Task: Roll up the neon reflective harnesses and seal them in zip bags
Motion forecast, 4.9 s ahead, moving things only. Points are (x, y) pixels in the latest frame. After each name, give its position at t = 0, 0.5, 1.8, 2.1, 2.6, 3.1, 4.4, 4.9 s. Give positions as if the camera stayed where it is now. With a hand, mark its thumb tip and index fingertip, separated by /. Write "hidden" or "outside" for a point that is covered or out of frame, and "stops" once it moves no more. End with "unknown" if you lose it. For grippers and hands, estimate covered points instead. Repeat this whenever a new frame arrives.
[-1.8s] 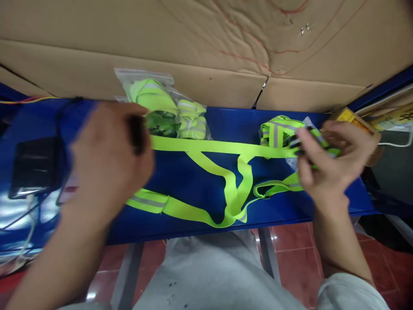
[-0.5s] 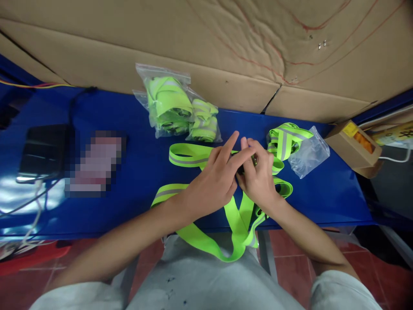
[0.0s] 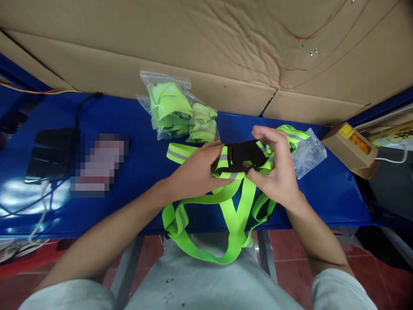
neon reflective harness: (229, 189) (228, 184) (222, 193) (223, 194) (226, 185) (224, 183) (235, 186) (227, 180)
left hand: (237, 179)/(236, 152) (231, 161)/(228, 160) (239, 173)/(239, 166) (246, 187)/(245, 171) (243, 197)/(245, 184) (240, 194)/(243, 186) (246, 202)/(244, 213) (241, 196)/(245, 199)
right hand: (247, 164)/(254, 128) (252, 173)/(232, 155) (231, 170)/(237, 135) (232, 165)/(227, 161) (236, 159)/(233, 155) (225, 192)/(220, 159) (237, 158)/(229, 159) (221, 186)/(217, 161)

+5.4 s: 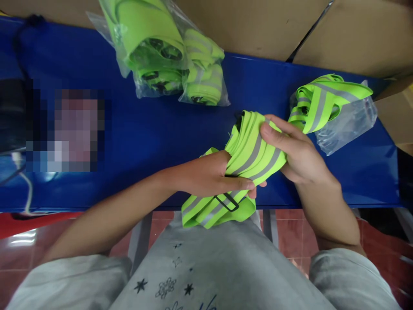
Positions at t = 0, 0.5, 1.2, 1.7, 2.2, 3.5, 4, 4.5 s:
neon reflective harness: (245, 162) (238, 165) (252, 161) (247, 163) (234, 156) (275, 117) (294, 105) (247, 144)
left hand: (259, 188)/(256, 195) (254, 193)/(258, 194) (263, 209)/(266, 209) (255, 190)/(261, 185) (249, 179)/(251, 181) (252, 136)/(245, 132) (239, 140)/(232, 118) (260, 188)/(264, 156)
right hand: (260, 123)/(252, 133) (232, 189)/(224, 142) (255, 145)/(254, 131) (251, 123)/(238, 132) (233, 178)/(231, 121) (273, 114)/(298, 75) (293, 95)/(309, 73) (242, 165)/(259, 107)

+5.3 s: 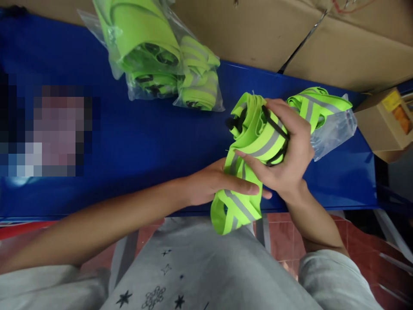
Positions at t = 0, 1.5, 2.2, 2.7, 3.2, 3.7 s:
neon reflective harness: (255, 142) (269, 124) (273, 130) (249, 138) (237, 155) (236, 149)
left hand: (265, 193)/(263, 180) (251, 164)/(240, 121) (266, 186)/(263, 158) (237, 169)/(229, 170) (241, 183)/(236, 182) (245, 181)/(243, 177)
right hand: (238, 160)/(264, 105) (253, 140)/(288, 89) (241, 165)/(280, 96) (259, 134)/(239, 130) (246, 131)/(235, 128) (220, 171)/(224, 124)

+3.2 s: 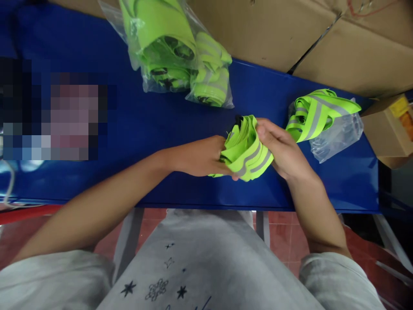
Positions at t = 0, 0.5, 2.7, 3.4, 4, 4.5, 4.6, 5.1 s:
neon reflective harness: (247, 150) (246, 144) (244, 146) (229, 133) (223, 132) (215, 121) (216, 121) (225, 136)
clear zip bag: (338, 138) (338, 138) (364, 29) (250, 84) (243, 89) (217, 59) (226, 64) (241, 77)
left hand: (249, 177)/(243, 177) (253, 175)/(251, 172) (248, 171)/(246, 122) (231, 157)/(234, 121) (236, 149)/(223, 115) (232, 137)/(208, 105) (231, 139)/(212, 104) (232, 159)/(225, 98)
right hand: (257, 126)/(245, 124) (229, 164)/(235, 119) (296, 119)/(297, 112) (250, 129)/(248, 124) (247, 132)/(247, 129) (236, 135)/(243, 123) (237, 133)/(242, 125) (246, 134)/(240, 127)

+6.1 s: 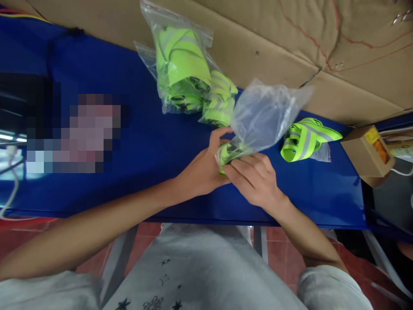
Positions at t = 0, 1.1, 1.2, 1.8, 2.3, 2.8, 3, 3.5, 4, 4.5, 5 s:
neon reflective harness: (228, 155) (232, 157) (234, 158) (234, 150) (231, 152) (235, 161) (233, 155) (224, 144) (222, 137) (222, 135) (252, 144)
clear zip bag: (265, 116) (279, 151) (282, 152) (271, 112) (259, 97) (232, 107) (228, 102) (218, 114) (216, 119) (218, 121) (251, 142)
left hand: (241, 176)/(233, 134) (226, 160)/(234, 145) (228, 160)/(238, 144) (245, 168)/(243, 149) (247, 165)/(250, 143) (219, 121)/(244, 142) (213, 119)/(244, 139) (223, 125)/(244, 138) (224, 128)/(243, 133) (225, 131)/(238, 135) (244, 196)/(248, 189)
right hand: (234, 172)/(222, 173) (226, 176)/(231, 155) (224, 176)/(227, 156) (230, 178)/(227, 172) (221, 176)/(222, 152) (235, 188)/(246, 158) (226, 184)/(228, 158) (228, 165)/(227, 146) (232, 159)/(223, 148) (221, 173)/(217, 148) (261, 153)/(262, 127)

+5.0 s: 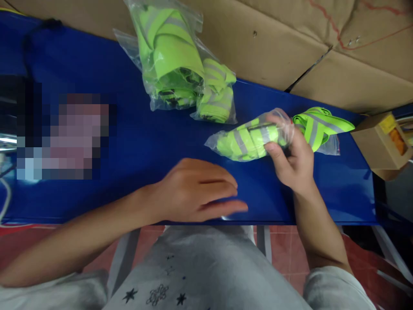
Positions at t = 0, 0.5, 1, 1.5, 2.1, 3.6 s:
neon reflective harness: (250, 141) (227, 171) (213, 188) (213, 187) (210, 183) (218, 180)
clear zip bag: (249, 139) (227, 169) (219, 182) (217, 180) (212, 177) (220, 173)
left hand: (241, 201)/(246, 193) (244, 171)/(244, 159) (239, 166)/(245, 153) (239, 173)/(243, 142) (235, 152)/(235, 149) (230, 141)/(233, 152)
right hand: (261, 151)/(261, 122) (241, 155)/(245, 145) (235, 180)/(221, 162) (247, 181)/(230, 161) (245, 174)/(247, 171) (252, 157)/(255, 161)

